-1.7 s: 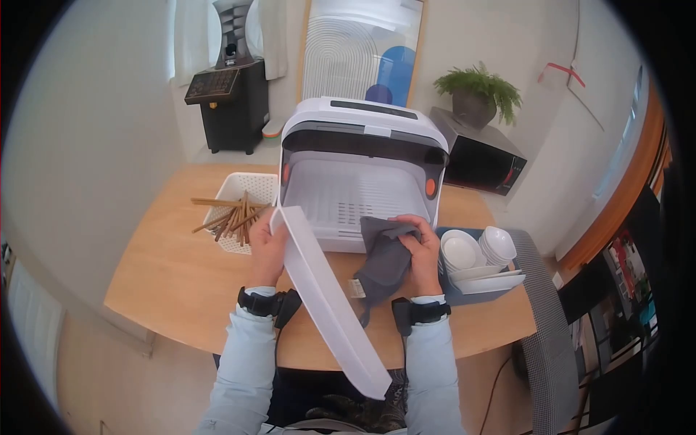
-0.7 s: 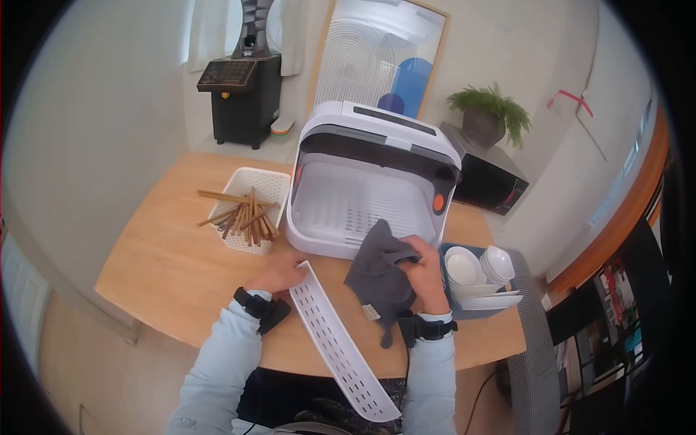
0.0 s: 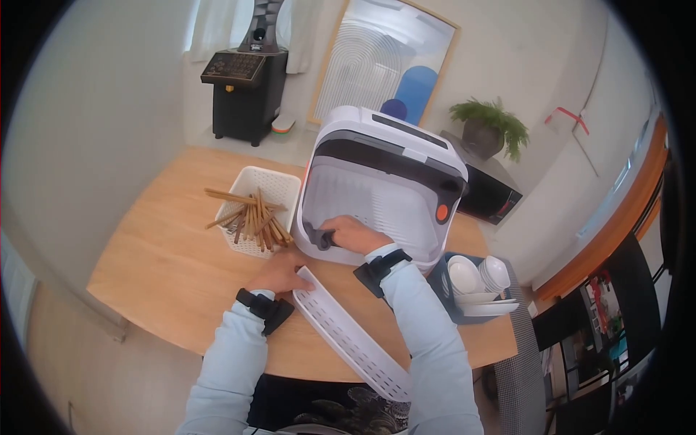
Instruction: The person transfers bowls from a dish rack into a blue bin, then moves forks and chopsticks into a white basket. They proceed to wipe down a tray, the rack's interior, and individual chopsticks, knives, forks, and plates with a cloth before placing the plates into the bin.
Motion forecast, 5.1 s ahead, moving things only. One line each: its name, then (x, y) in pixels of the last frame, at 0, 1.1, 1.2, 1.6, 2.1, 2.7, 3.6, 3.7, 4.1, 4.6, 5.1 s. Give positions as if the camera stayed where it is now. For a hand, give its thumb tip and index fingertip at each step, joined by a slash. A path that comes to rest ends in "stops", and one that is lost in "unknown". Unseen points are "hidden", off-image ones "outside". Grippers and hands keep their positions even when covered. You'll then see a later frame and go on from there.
long white slotted tray: (350, 338) (362, 331) (362, 329) (366, 308) (361, 302) (367, 305) (364, 304) (368, 309) (379, 338) (389, 311) (386, 291)
dark gray cloth: (321, 236) (378, 239) (384, 234) (402, 183) (374, 196) (381, 228) (345, 222) (360, 227) (398, 313) (424, 344) (424, 344)
left hand: (309, 289)/(309, 273) (313, 287)/(305, 269) (313, 288)/(305, 269) (316, 275)/(307, 259) (317, 271)/(303, 260) (319, 271)/(303, 258) (318, 274)/(307, 263) (319, 277)/(309, 267) (325, 285)/(318, 285) (314, 265)/(312, 271) (316, 262)/(309, 269)
right hand: (332, 237)/(320, 234) (391, 243)/(388, 238) (395, 236)/(391, 231) (415, 193)/(413, 181) (386, 209)/(377, 197) (397, 229)/(389, 224) (363, 219)/(353, 219) (382, 226)/(367, 223) (408, 306)/(398, 306) (455, 280)/(449, 267) (422, 316)/(427, 308)

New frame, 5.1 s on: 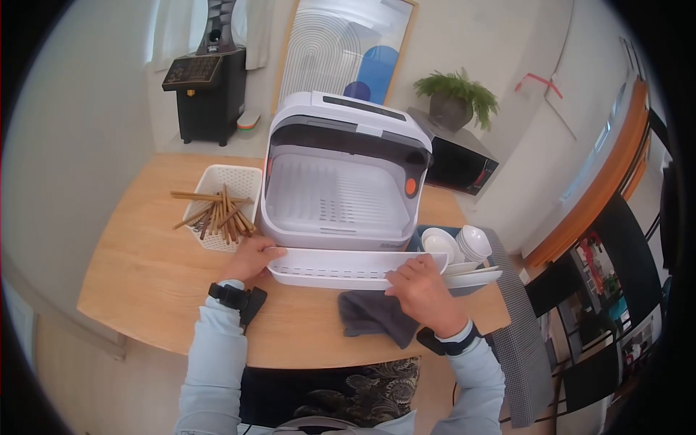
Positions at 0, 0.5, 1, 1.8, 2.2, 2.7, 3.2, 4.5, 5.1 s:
long white slotted tray: (355, 270) (356, 219) (335, 219) (338, 223) stops
dark gray cloth: (376, 315) (376, 315) (376, 315) (376, 315) (376, 315) (386, 291) (337, 273) (377, 347) (364, 324)
left hand: (284, 250)/(279, 257) (274, 230)/(274, 249) (278, 234)/(275, 250) (312, 243)/(310, 214) (308, 241)/(310, 215) (304, 242)/(309, 217) (307, 241)/(305, 222) (337, 333)/(348, 305) (303, 317)/(307, 304)
right hand: (394, 292)/(398, 284) (397, 243)/(398, 241) (375, 234)/(376, 231) (372, 235)/(381, 219) (372, 244)/(383, 219) (361, 321)/(366, 290) (289, 294)/(286, 272) (355, 349)/(337, 332) (341, 332)/(343, 313)

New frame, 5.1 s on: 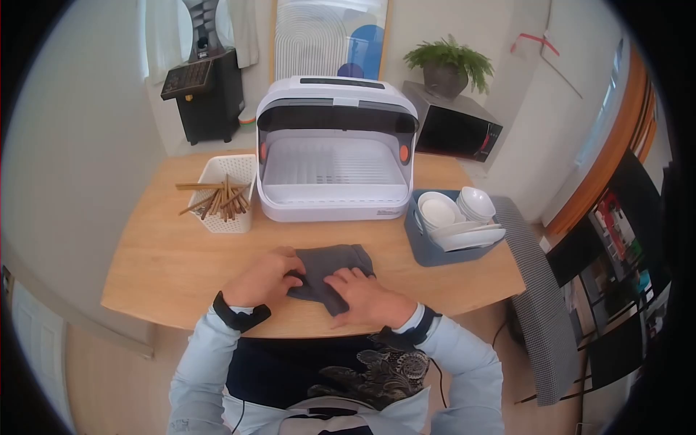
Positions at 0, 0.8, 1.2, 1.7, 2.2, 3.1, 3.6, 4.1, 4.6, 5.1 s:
dark gray cloth: (329, 274) (324, 263) (334, 279) (342, 287) (342, 292) (333, 246) (333, 279) (335, 278) (326, 265) (320, 253)
left hand: (296, 283)/(299, 271) (303, 298)/(318, 270) (302, 319)/(323, 289) (330, 325)/(334, 297) (316, 273)/(306, 256) (282, 234)/(290, 201) (259, 307)/(268, 298) (269, 301)/(278, 293) (262, 267)/(271, 262) (264, 245)/(254, 243)
right hand: (336, 298)/(338, 279) (349, 301)/(343, 293) (365, 296)/(360, 285) (378, 289)/(392, 290) (369, 296)/(379, 277) (386, 234)/(382, 229) (405, 321)/(401, 313) (384, 263)/(380, 237) (389, 288)/(385, 277) (370, 235)/(380, 228)

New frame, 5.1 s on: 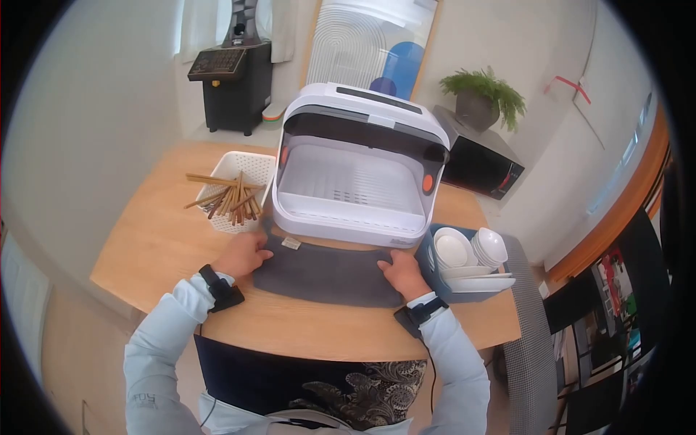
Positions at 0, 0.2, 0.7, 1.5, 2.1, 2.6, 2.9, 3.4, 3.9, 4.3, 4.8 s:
dark gray cloth: (326, 273) (329, 275) (327, 276) (330, 274) (286, 257) (295, 268) (295, 269) (328, 281) (331, 250) (328, 264) (324, 268)
left hand: (270, 255)/(260, 251) (262, 251)/(253, 244) (278, 296)/(277, 291) (304, 302)/(316, 286) (244, 273)/(245, 262) (263, 282)/(265, 280) (265, 287)/(270, 261) (318, 271)/(322, 250) (317, 237)/(315, 224) (300, 233)/(294, 230) (245, 202)/(239, 192)
right hand: (380, 263)/(391, 256) (386, 266)/(399, 257) (363, 299)/(373, 295) (380, 282)/(390, 277) (262, 276)/(273, 262) (316, 279)/(331, 258) (315, 276)/(321, 258) (349, 262)/(345, 250) (350, 244)/(342, 233) (340, 258)/(339, 249) (337, 262)/(334, 251)

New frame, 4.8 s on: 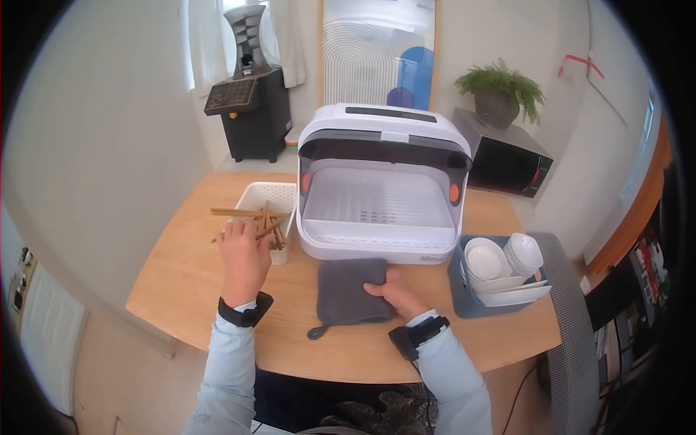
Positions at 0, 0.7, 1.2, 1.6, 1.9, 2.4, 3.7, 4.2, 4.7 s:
dark gray cloth: (352, 291) (348, 296) (359, 281) (387, 266) (380, 260) (396, 253) (371, 260) (354, 303) (375, 270)
brown wooden chopstick: hidden hidden (380, 238) (415, 243) (403, 242) (393, 261) (410, 243) (325, 238) (307, 249)
left hand: (266, 235)/(259, 225) (256, 235)/(254, 236) (328, 264)/(328, 264) (367, 271)/(369, 269) (358, 270)/(361, 266) (351, 280)/(357, 272) (362, 283)/(359, 291) (344, 256)/(347, 260) (310, 232)/(317, 253)
right hand: (365, 285)/(362, 273) (364, 285)/(356, 272) (382, 265)/(370, 259) (384, 281)/(383, 253) (391, 272)/(379, 255) (415, 247)/(409, 241) (378, 266)/(374, 260) (351, 304)/(345, 288) (382, 265)/(376, 260)

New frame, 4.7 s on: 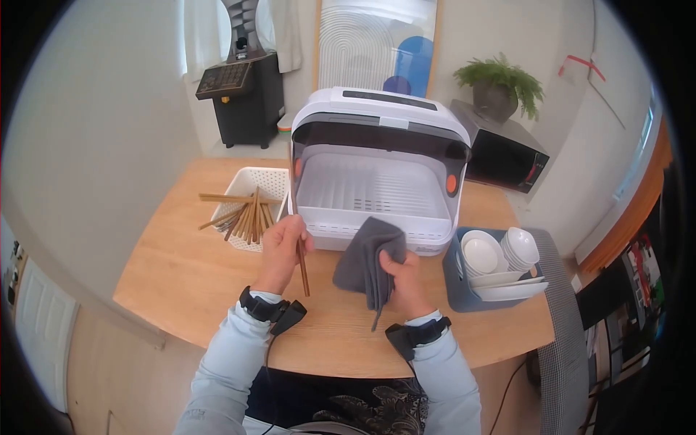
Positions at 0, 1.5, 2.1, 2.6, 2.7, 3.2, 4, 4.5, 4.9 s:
dark gray cloth: (370, 260) (390, 247) (439, 232) (373, 254) (381, 249) (370, 257) (342, 295) (362, 292) (371, 278)
brown wooden chopstick: (299, 237) (401, 248) (388, 247) (398, 248) (407, 244) (409, 237) (357, 189) (373, 230) (376, 230)
left hand: (303, 220)/(309, 241) (353, 272)/(350, 272) (329, 246)/(330, 259) (344, 260)/(345, 270) (346, 262)/(348, 268) (351, 271)/(348, 276) (364, 203)/(368, 213) (364, 228)/(369, 224) (332, 222)/(332, 212)
right hand: (377, 255)/(371, 250) (394, 249)/(394, 240) (454, 229)/(454, 221) (377, 255)/(376, 246) (388, 249)/(386, 241) (367, 262)/(365, 254) (344, 300)/(342, 291) (356, 297)/(355, 286) (369, 276)/(365, 269)

